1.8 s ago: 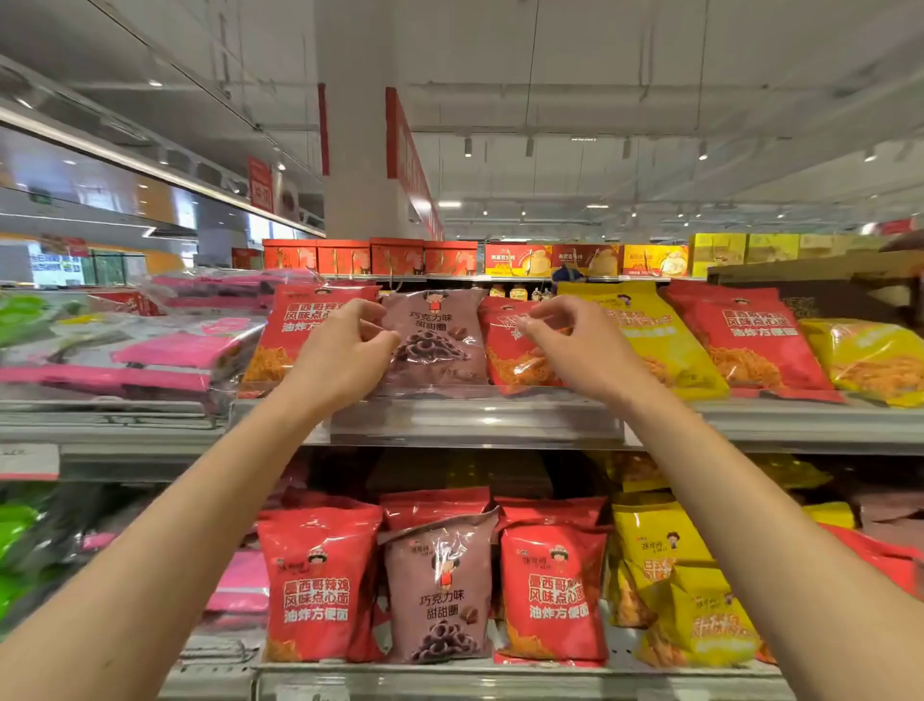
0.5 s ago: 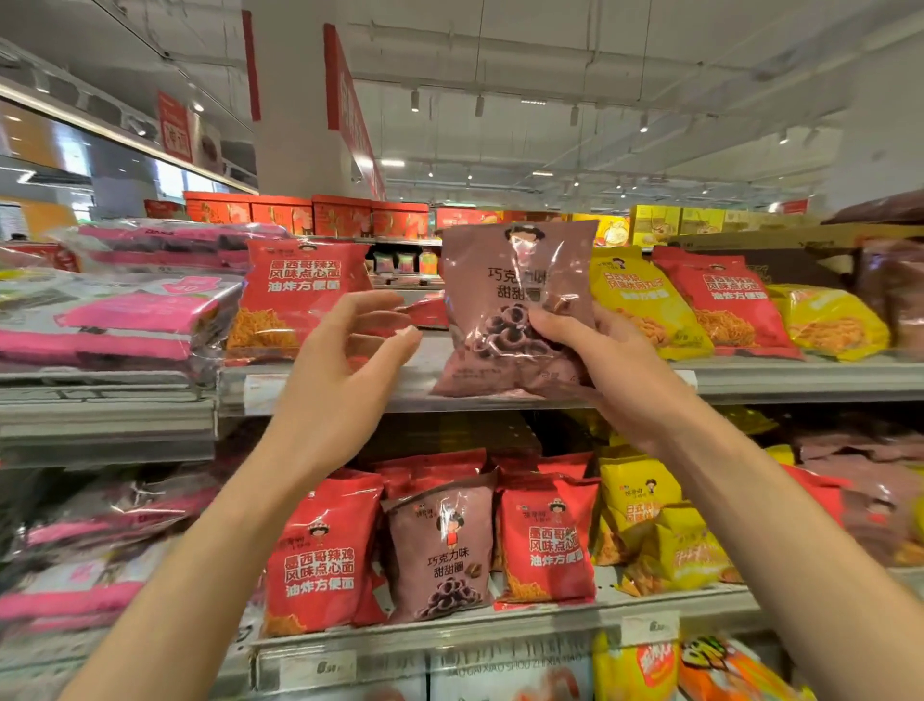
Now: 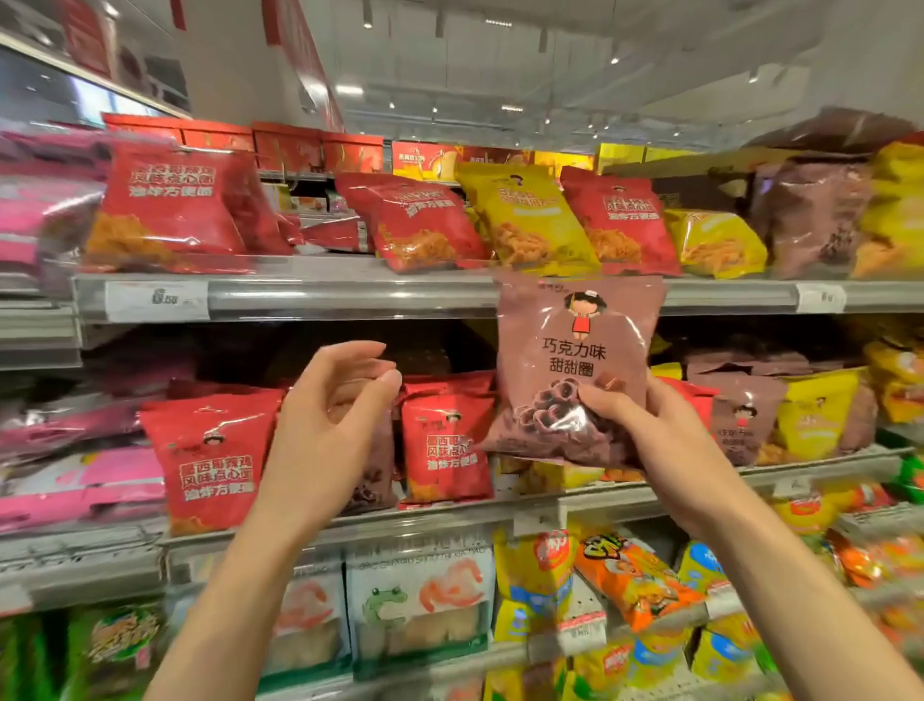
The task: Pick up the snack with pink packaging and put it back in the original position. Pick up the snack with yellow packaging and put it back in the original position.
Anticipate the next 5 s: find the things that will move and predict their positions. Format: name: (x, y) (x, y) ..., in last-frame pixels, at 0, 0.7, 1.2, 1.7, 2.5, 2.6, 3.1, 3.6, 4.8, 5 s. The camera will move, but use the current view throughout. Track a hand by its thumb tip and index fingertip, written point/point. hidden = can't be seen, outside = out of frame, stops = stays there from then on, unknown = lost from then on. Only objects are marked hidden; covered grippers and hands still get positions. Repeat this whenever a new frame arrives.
pink chocolate ring snack bag: (575, 369) (892, 427) (914, 354) outside outside outside outside outside (912, 215) (912, 215)
yellow snack bag: (892, 210) (892, 210) (892, 210) (892, 210) (892, 210) (892, 210) (914, 203) outside (902, 235) (903, 268)
left hand: (392, 375)/(389, 350) (707, 405)/(699, 386) (764, 335)/(752, 319) (842, 344)/(835, 330) outside/(901, 197) outside/(882, 192) outside/(909, 189) outside outside/(909, 231) outside/(912, 268)
right hand: (582, 393)/(575, 370) (895, 456)/(885, 431) (923, 374)/(905, 349) outside outside outside outside outside outside outside

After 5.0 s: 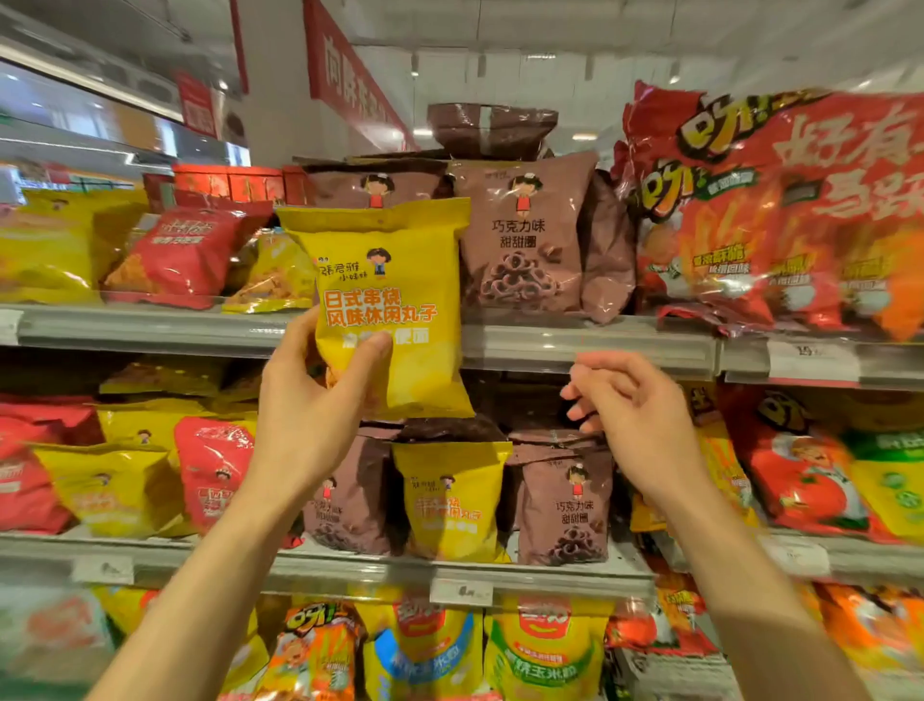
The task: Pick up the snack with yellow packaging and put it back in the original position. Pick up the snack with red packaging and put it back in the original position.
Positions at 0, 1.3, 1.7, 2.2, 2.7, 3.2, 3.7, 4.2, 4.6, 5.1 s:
yellow snack bag: (387, 308) outside outside outside outside outside (68, 200) (205, 254) stops
red noodle snack bag: (180, 254) (180, 254) (180, 254) (180, 254) (175, 249) (155, 226) (139, 210) (209, 264) (180, 274) (154, 346)
left hand: (378, 332)/(360, 308) outside outside outside outside outside (24, 190)/(0, 145) (175, 234)/(166, 212) (166, 238)/(164, 205) outside
right hand: (577, 371)/(576, 364) (181, 499)/(182, 497) (191, 420)/(194, 418) (140, 288)/(143, 288) (174, 231)/(231, 266) (140, 215)/(207, 216) (134, 189)/(184, 195) (206, 247)/(264, 253) (157, 255)/(248, 261) (150, 353)/(203, 341)

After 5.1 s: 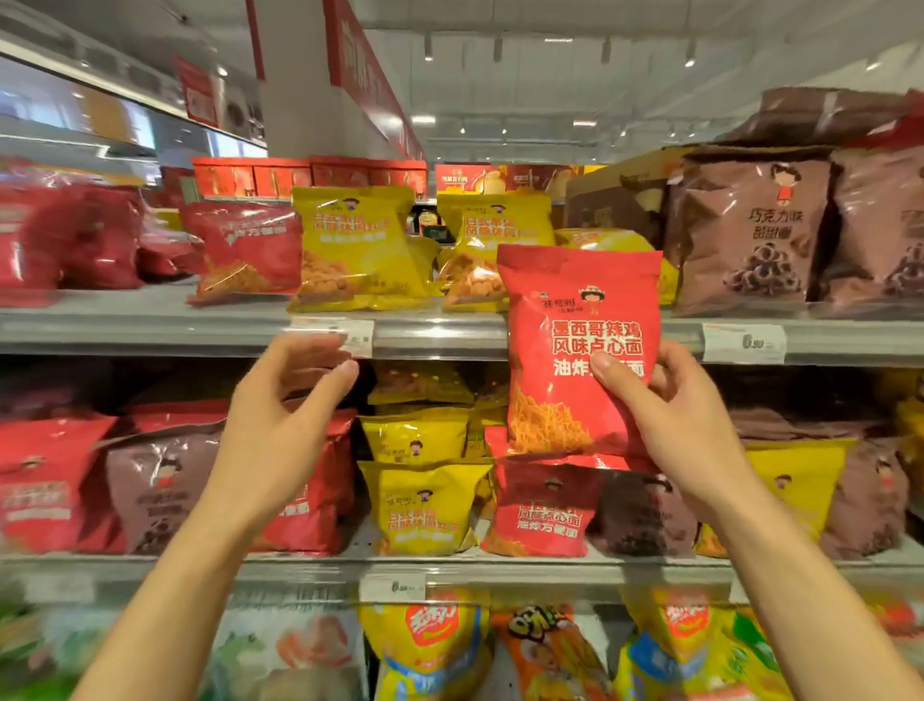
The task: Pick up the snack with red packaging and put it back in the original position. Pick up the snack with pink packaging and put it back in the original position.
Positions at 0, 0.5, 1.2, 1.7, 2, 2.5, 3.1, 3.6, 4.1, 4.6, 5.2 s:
red noodle snack bag: (580, 354) (452, 458) (167, 492) (109, 295) (95, 197) (126, 242) (111, 241) (108, 243) (103, 253) stops
left hand: (353, 365)/(351, 343) (178, 486)/(175, 471) outside outside outside/(5, 228) outside/(1, 230) (50, 248)/(96, 203) (68, 250)/(108, 212) outside outside (39, 529)/(45, 513)
right hand: (598, 362)/(612, 346) (459, 480)/(488, 458) (129, 509)/(216, 484) (60, 295)/(168, 286) (61, 181)/(150, 179) (98, 218)/(173, 234) (123, 231)/(177, 235) (197, 256)/(256, 232) (147, 248)/(183, 230) (187, 451)/(190, 451) (223, 543)/(221, 534)

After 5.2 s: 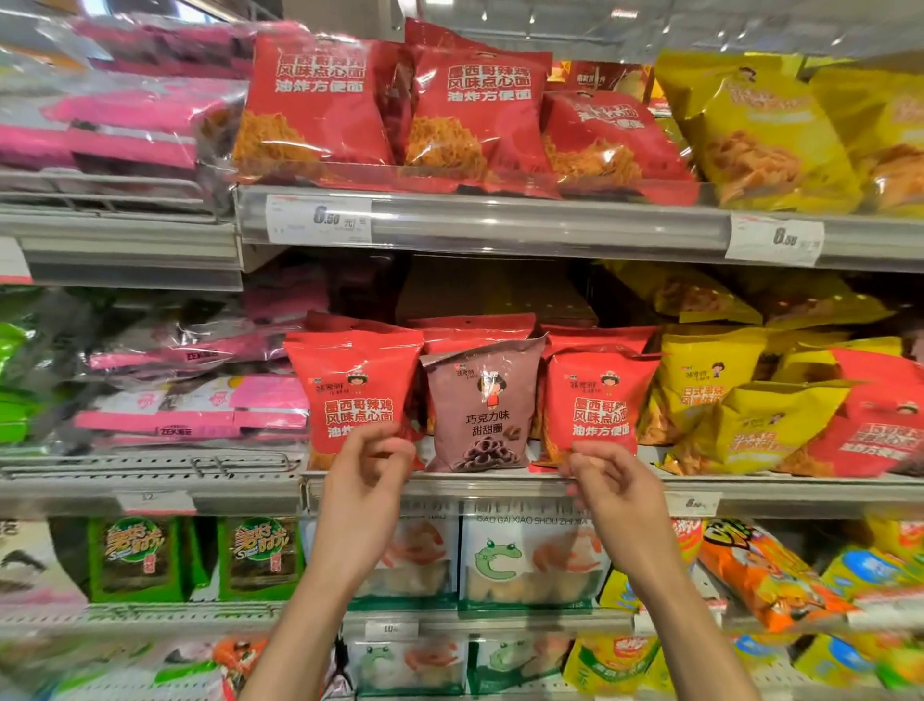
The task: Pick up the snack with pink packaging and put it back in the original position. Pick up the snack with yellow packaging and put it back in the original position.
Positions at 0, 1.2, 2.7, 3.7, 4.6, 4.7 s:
pink chocolate ring snack bag: (482, 406) (489, 406) (898, 603) outside outside outside
left hand: (405, 444)/(402, 427) (447, 407)/(434, 378) (656, 540)/(624, 519) outside outside outside
right hand: (576, 460)/(571, 451) (503, 407)/(513, 386) outside/(879, 591) outside outside outside

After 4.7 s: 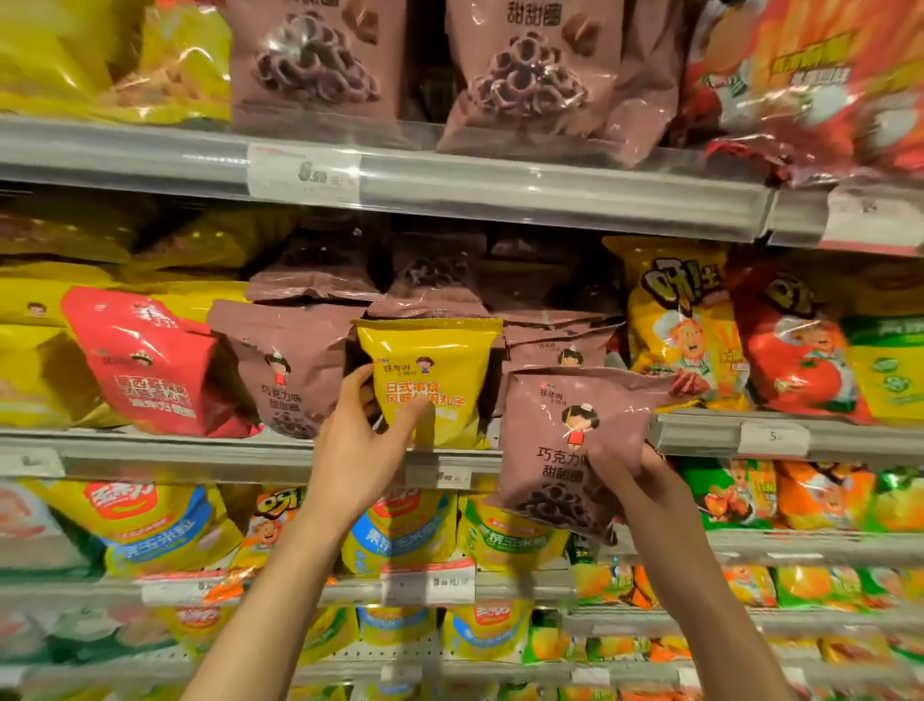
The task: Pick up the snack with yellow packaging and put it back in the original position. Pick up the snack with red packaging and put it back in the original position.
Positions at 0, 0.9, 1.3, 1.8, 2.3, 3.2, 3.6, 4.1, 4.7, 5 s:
pink chocolate ring snack bag: (575, 449) (554, 423) (498, 387) (435, 376) (442, 377) (436, 390) stops
yellow snack bag: (429, 382) (405, 380) (354, 383) (297, 364) (311, 373) (309, 391) (286, 434) (1, 483) outside outside
left hand: (427, 394)/(382, 364) (401, 379)/(360, 370) (348, 381)/(304, 372) (292, 356)/(250, 353) (308, 364)/(275, 364) (307, 388)/(276, 387) (286, 437)/(254, 435) (56, 482)/(54, 473) outside outside
right hand: (598, 451)/(586, 438) (572, 421)/(565, 406) (512, 390)/(509, 372) (442, 374)/(443, 368) (446, 380)/(463, 378) (501, 423)/(513, 399) (467, 483)/(464, 492) (361, 523)/(349, 532) (227, 486)/(207, 487) (166, 386)/(203, 373)

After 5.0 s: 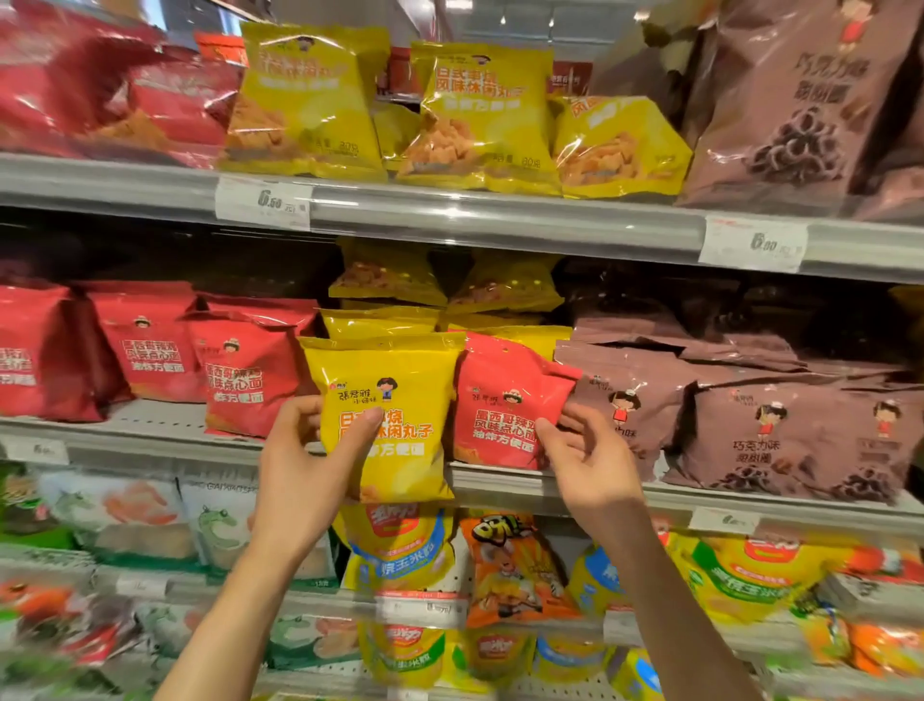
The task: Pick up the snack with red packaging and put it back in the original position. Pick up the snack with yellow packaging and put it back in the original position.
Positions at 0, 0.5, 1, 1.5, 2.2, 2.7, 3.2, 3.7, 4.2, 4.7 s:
yellow snack bag: (384, 416) (373, 379) (429, 386) (488, 386) (492, 392) (487, 396) (497, 391) stops
red noodle snack bag: (508, 402) (508, 392) (570, 410) (587, 430) (583, 430) (575, 434) (561, 446) (528, 487) (413, 509) (192, 537)
left hand: (380, 407)/(344, 405) (364, 374)/(340, 368) (419, 378)/(388, 369) (486, 367)/(449, 373) (498, 383)/(459, 382) (475, 380)/(454, 374) (450, 396)/(445, 392) (339, 482)/(337, 471) (175, 521)/(178, 506) outside
right hand: (535, 423)/(547, 410) (516, 399)/(529, 387) (589, 408)/(599, 394) (607, 420)/(609, 409) (604, 423)/(600, 409) (598, 426)/(596, 413) (583, 443)/(581, 428) (553, 486)/(545, 476) (432, 505)/(431, 487) (207, 534)/(229, 515)

